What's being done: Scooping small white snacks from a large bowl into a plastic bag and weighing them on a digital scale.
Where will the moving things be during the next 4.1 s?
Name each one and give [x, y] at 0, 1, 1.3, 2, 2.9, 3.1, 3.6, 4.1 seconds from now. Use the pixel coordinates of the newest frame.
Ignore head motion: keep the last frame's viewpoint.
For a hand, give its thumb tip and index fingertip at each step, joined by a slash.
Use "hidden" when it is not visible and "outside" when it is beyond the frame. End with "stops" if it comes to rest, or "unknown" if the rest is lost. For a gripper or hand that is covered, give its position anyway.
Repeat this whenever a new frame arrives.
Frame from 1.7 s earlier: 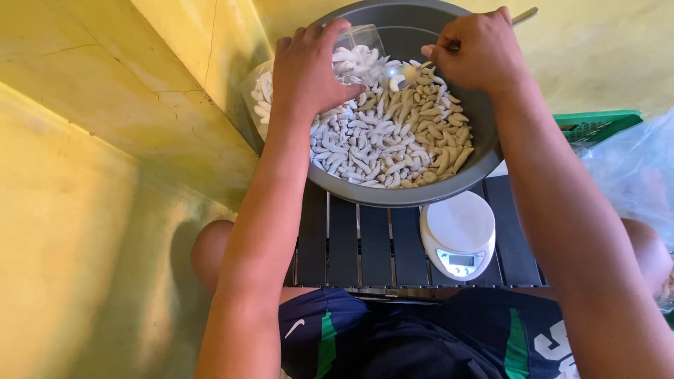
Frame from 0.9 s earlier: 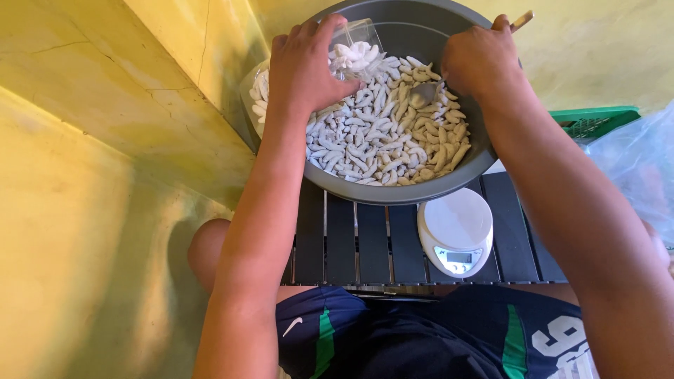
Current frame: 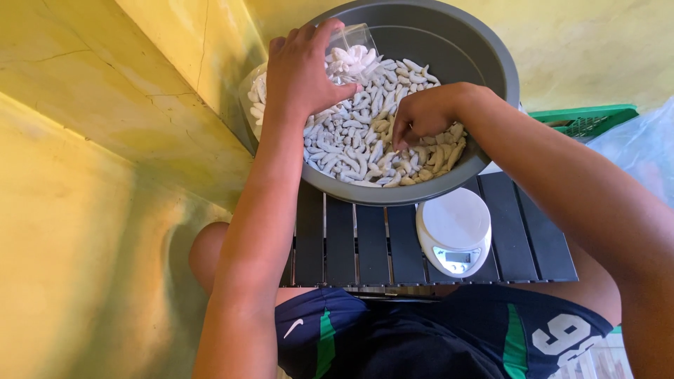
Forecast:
clear plastic bag of white snacks: [341, 62] [338, 61] [351, 73] [343, 64] stops
metal spoon: [409, 135] [445, 59] [414, 44] [456, 75] [421, 117] [408, 130] [401, 135] [443, 65]
left hand: [359, 86]/[339, 29] [351, 83]/[332, 28] [370, 106]/[360, 33] [356, 85]/[347, 31] [359, 84]/[348, 43] [361, 85]/[347, 44] [360, 83]/[347, 41] [356, 90]/[342, 30]
right hand: [401, 146]/[395, 150] [424, 62]/[448, 67] [388, 53]/[394, 45] [449, 81]/[441, 80] [413, 125]/[411, 122] [400, 139]/[394, 138] [396, 142]/[388, 145] [418, 66]/[434, 69]

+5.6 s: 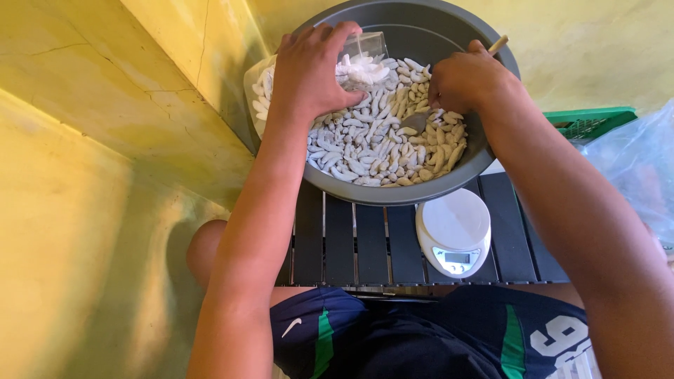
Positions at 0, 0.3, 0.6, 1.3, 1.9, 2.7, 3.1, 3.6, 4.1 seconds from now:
metal spoon: [447, 94] [443, 97] [425, 127] [417, 104] [458, 46] [459, 54] [427, 105] [407, 131] [409, 120]
right hand: [444, 102]/[441, 110] [436, 106]/[430, 111] [420, 135]/[413, 134] [407, 111]/[411, 110] [430, 41]/[454, 47] [453, 58]/[447, 63] [423, 107]/[419, 116] [400, 137]/[394, 138] [398, 128]/[398, 130]

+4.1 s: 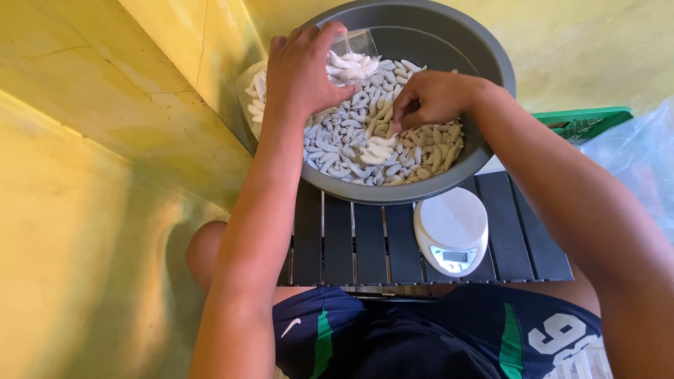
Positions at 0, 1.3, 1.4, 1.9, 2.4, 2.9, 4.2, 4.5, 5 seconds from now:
metal spoon: [405, 120] [420, 41] [422, 36] [464, 54] [409, 107] [391, 128] [413, 47] [453, 20] [465, 73]
left hand: [356, 87]/[342, 32] [369, 95]/[358, 29] [368, 92]/[354, 27] [355, 82]/[338, 29] [356, 82]/[341, 28] [358, 82]/[341, 29] [373, 94]/[362, 30] [361, 79]/[344, 26] [360, 85]/[344, 32]
right hand: [395, 128]/[395, 130] [405, 38]/[401, 35] [415, 33]/[409, 29] [452, 60]/[454, 62] [407, 105]/[399, 115] [386, 132]/[381, 135] [388, 45]/[393, 41] [440, 17]/[441, 18] [458, 67]/[463, 78]

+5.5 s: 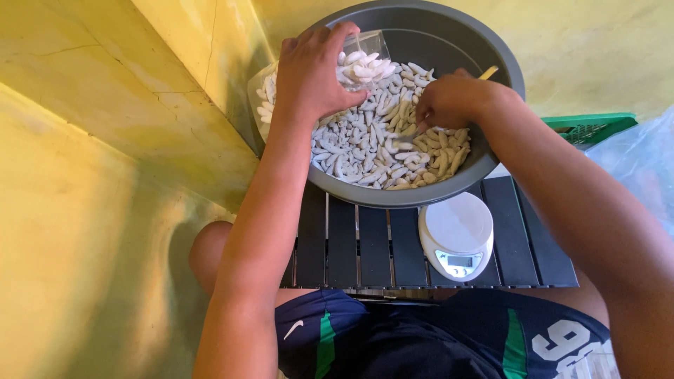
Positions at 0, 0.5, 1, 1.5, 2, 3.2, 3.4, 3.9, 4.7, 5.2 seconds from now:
metal spoon: [434, 116] [410, 140] [421, 95] [421, 59] [461, 50] [395, 97] [391, 109] [443, 76] [419, 41] [472, 44]
left hand: [368, 91]/[355, 32] [369, 90]/[355, 35] [358, 82]/[341, 29] [375, 111]/[371, 43] [360, 83]/[342, 28] [360, 80]/[342, 27] [361, 81]/[341, 28] [356, 84]/[342, 30] [369, 99]/[360, 32] [364, 93]/[355, 34]
right hand: [421, 126]/[420, 126] [403, 150]/[399, 152] [415, 103]/[421, 101] [394, 62]/[403, 57] [444, 47]/[442, 48] [394, 99]/[380, 107] [392, 108]/[383, 115] [440, 77]/[432, 77] [396, 40]/[396, 37] [468, 49]/[457, 47]

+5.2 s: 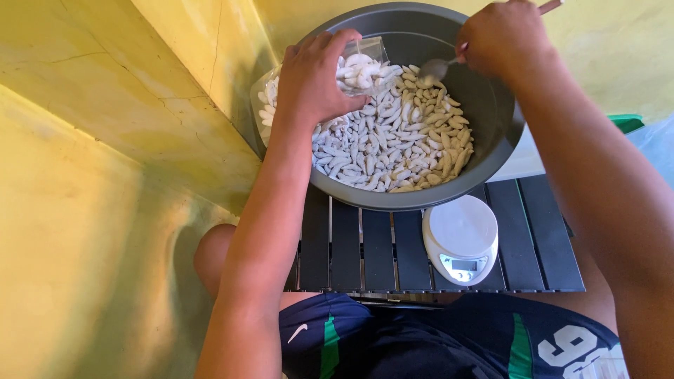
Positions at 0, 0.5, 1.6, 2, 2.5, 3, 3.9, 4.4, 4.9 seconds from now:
metal spoon: [476, 46] [448, 101] [469, 66] [416, 45] [450, 23] [431, 91] [406, 136] [469, 44] [413, 38]
right hand: [472, 51]/[461, 49] [439, 113]/[434, 113] [477, 61]/[461, 67] [387, 47]/[389, 44] [444, 22]/[438, 25] [423, 96]/[421, 95] [406, 137]/[397, 139] [470, 44]/[458, 43] [381, 37]/[384, 38]

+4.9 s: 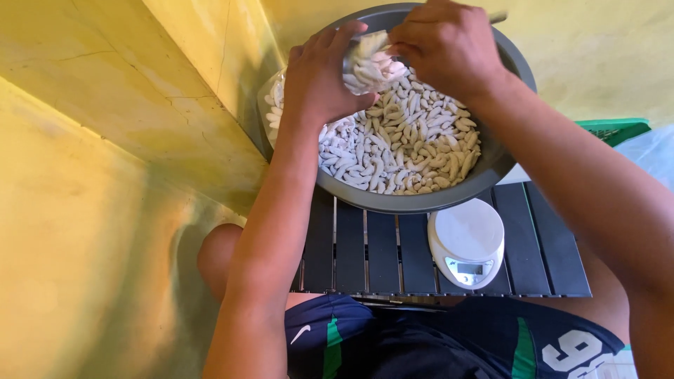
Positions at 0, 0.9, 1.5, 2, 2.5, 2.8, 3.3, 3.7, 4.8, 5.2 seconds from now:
metal spoon: [421, 40] [472, 55] [409, 107] [402, 138] [410, 120] [465, 66] [433, 35] [435, 35] [451, 51] hidden
left hand: [375, 97]/[361, 28] [370, 89]/[358, 37] [374, 88]/[359, 29] [375, 90]/[358, 30] [372, 91]/[357, 31] [370, 93]/[359, 35] [375, 102]/[364, 32] [376, 100]/[364, 30] [376, 95]/[362, 30] [374, 81]/[354, 22]
right hand: [388, 39]/[391, 40] [457, 64]/[456, 61] [402, 119]/[397, 120] [392, 147]/[384, 150] [406, 123]/[395, 126] [462, 72]/[449, 70] [415, 34]/[409, 30] [412, 38]/[414, 34] [446, 44]/[428, 54] unknown

